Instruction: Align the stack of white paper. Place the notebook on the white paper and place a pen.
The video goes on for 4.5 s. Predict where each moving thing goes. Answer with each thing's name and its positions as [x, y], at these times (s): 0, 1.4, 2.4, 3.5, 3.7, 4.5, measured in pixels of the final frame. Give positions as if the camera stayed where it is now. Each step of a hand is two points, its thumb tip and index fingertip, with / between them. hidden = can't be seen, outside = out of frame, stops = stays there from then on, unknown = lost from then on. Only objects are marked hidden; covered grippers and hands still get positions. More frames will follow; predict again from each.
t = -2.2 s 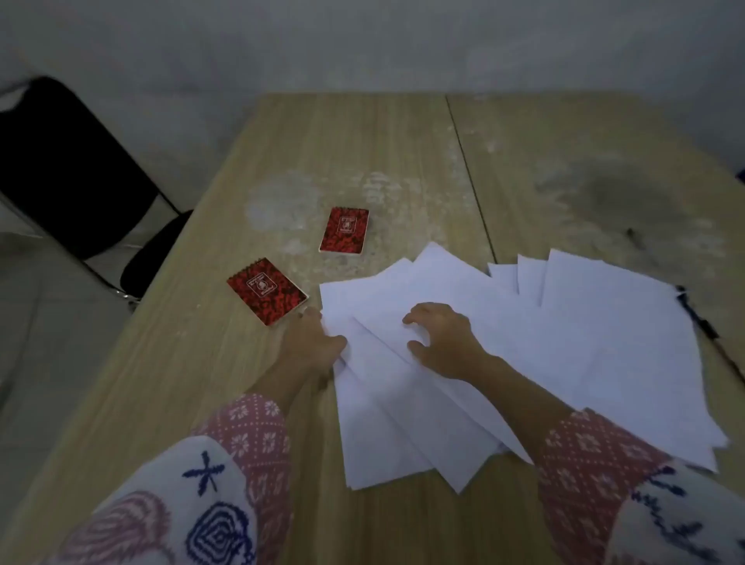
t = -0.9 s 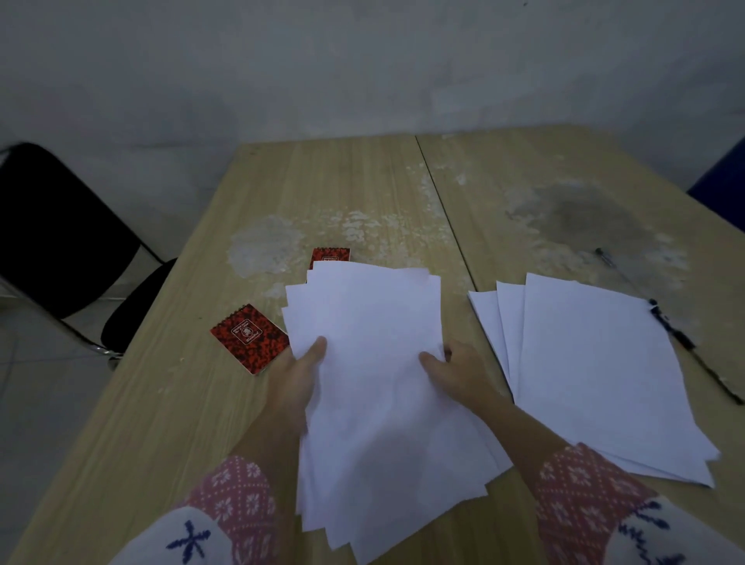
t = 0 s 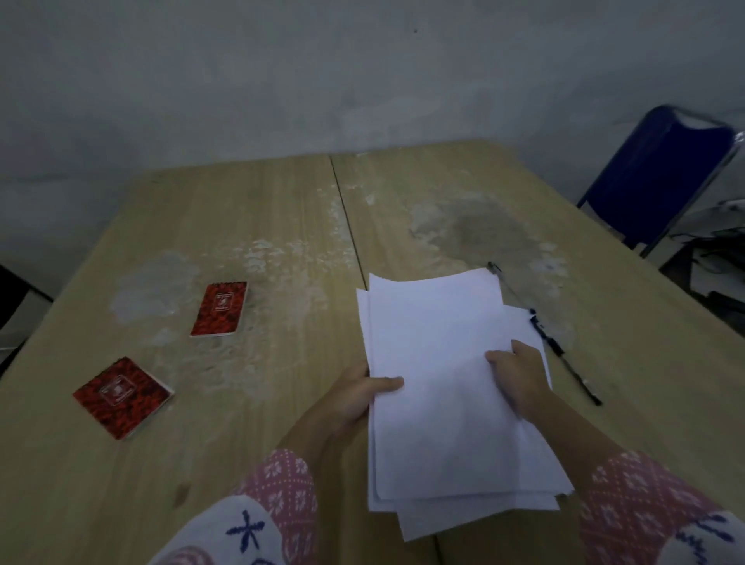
stack of white paper: [445, 390] [268, 304] [247, 332] [247, 344] [228, 350] [279, 367]
left hand: [404, 382]/[406, 367] [233, 340]/[201, 314] [149, 324]/[139, 318] [145, 327]/[155, 309] [130, 326]/[140, 312] [177, 329]/[196, 319]
right hand: [490, 359]/[489, 360] [332, 285]/[325, 264] [303, 271]/[300, 277] [298, 294]/[284, 292] [290, 274]/[284, 295] [316, 303]/[314, 315]

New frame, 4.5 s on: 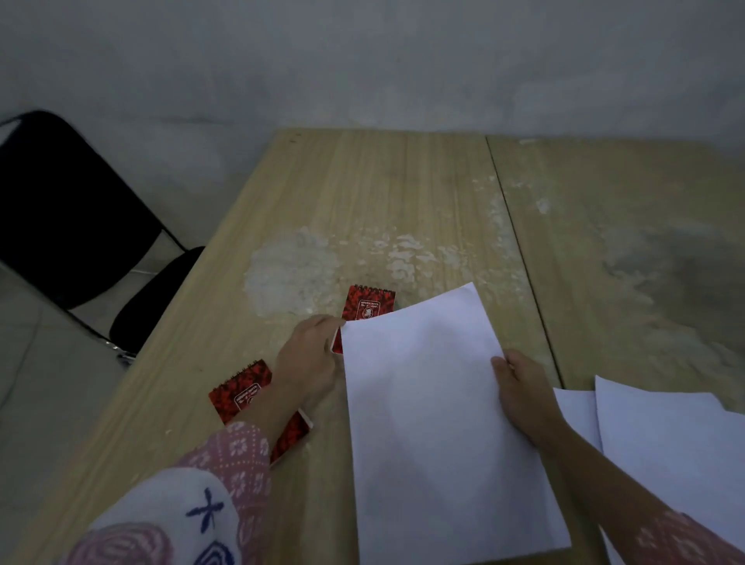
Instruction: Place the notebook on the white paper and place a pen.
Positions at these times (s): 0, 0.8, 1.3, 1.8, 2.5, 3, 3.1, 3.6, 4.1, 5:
stack of white paper: [436, 429] [440, 430] [431, 424] [398, 394] [408, 395] [419, 340] [429, 310] [450, 261] [450, 263] [457, 251]
small red spiral notebook: [363, 315] [367, 312] [370, 291] [368, 306] [362, 319] [381, 262] [392, 238] [425, 207] stops
left hand: [323, 345]/[340, 332] [342, 343]/[347, 310] [330, 293]/[341, 288] [340, 322]/[348, 312] [356, 341]/[341, 339] [371, 284]/[358, 264] [384, 260]/[372, 242] [418, 219]/[414, 213] [417, 222]/[414, 219] [605, 341]/[610, 316]
right hand: [498, 356]/[493, 373] [499, 355]/[495, 375] [484, 357]/[482, 376] [469, 343]/[464, 348] [467, 334]/[463, 340] [483, 293]/[471, 302] [489, 269]/[480, 267] [500, 228]/[503, 234] [500, 230]/[504, 238] [636, 314]/[618, 303]

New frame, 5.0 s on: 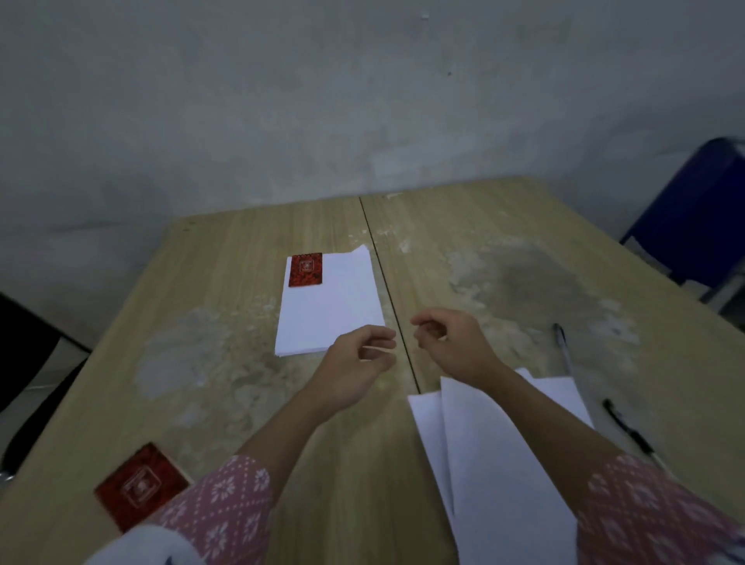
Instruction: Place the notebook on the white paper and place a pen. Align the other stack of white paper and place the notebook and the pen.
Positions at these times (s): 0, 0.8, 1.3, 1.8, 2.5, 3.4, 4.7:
stack of white paper: [506, 466] [506, 466] [506, 466] [506, 466] [506, 466] [511, 499] [447, 342]
clear pen with black cap: [565, 351] [579, 353] [459, 289] [342, 274] stops
left hand: [394, 353]/[398, 333] [550, 363]/[555, 350] [466, 312]/[464, 310] [347, 285]/[343, 288] [402, 321]/[399, 312] [475, 511]/[447, 503] [415, 373]/[413, 350]
right hand: [422, 327]/[413, 321] [564, 351]/[580, 351] [449, 285]/[452, 285] [396, 290]/[397, 286] [424, 311]/[418, 303] [539, 476]/[549, 429] [522, 341]/[520, 333]

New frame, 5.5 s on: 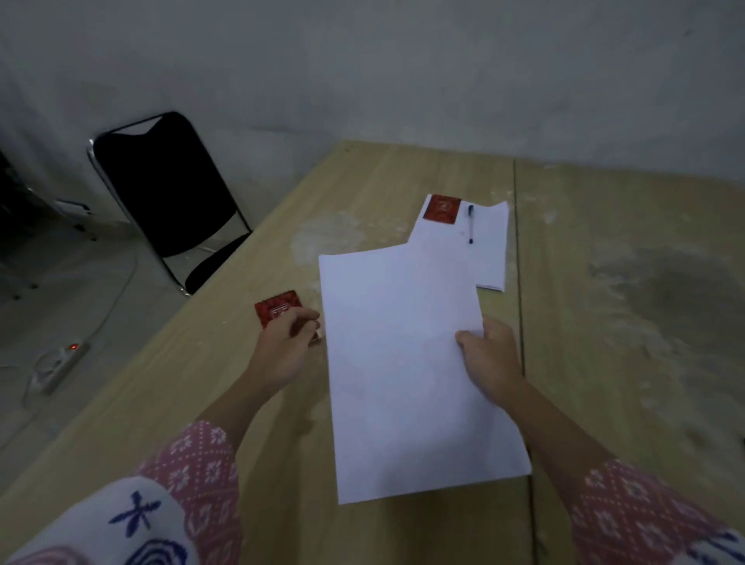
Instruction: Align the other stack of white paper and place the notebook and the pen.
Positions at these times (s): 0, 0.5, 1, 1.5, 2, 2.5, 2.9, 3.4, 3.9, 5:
stack of white paper: [410, 367] [380, 393] [375, 414] [354, 370] [353, 370] [369, 358] [504, 315] [592, 280] [582, 283] [592, 271]
small red spiral notebook: [285, 318] [286, 322] [297, 298] [301, 315] [306, 319] [337, 290] [476, 239] [555, 226] [556, 233] [557, 233]
left hand: [311, 323]/[322, 318] [286, 347]/[286, 324] [277, 301]/[290, 305] [289, 334]/[299, 328] [290, 328]/[271, 338] [322, 298]/[307, 287] [464, 244]/[461, 234] [551, 227]/[547, 225] [546, 235]/[548, 235] [718, 380]/[710, 355]
right hand: [462, 337]/[448, 326] [418, 369]/[420, 368] [408, 371]/[402, 371] [384, 323]/[379, 321] [383, 323]/[382, 322] [426, 323]/[418, 337] [577, 296]/[567, 301] [652, 250]/[644, 249] [636, 259]/[635, 263] [734, 368]/[714, 357]

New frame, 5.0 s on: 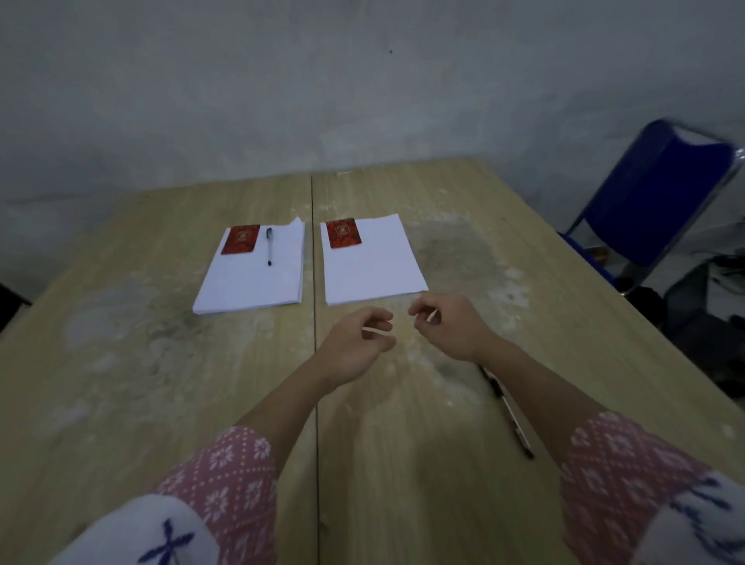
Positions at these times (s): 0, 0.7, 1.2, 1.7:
pen with black grip: [505, 404] [466, 366] [398, 262] [385, 239]
left hand: [396, 333]/[396, 314] [464, 358]/[455, 351] [400, 270]/[400, 273] [382, 243]/[386, 252]
right hand: [421, 315]/[411, 311] [458, 335]/[465, 335] [412, 243]/[414, 241] [429, 257]/[435, 256]

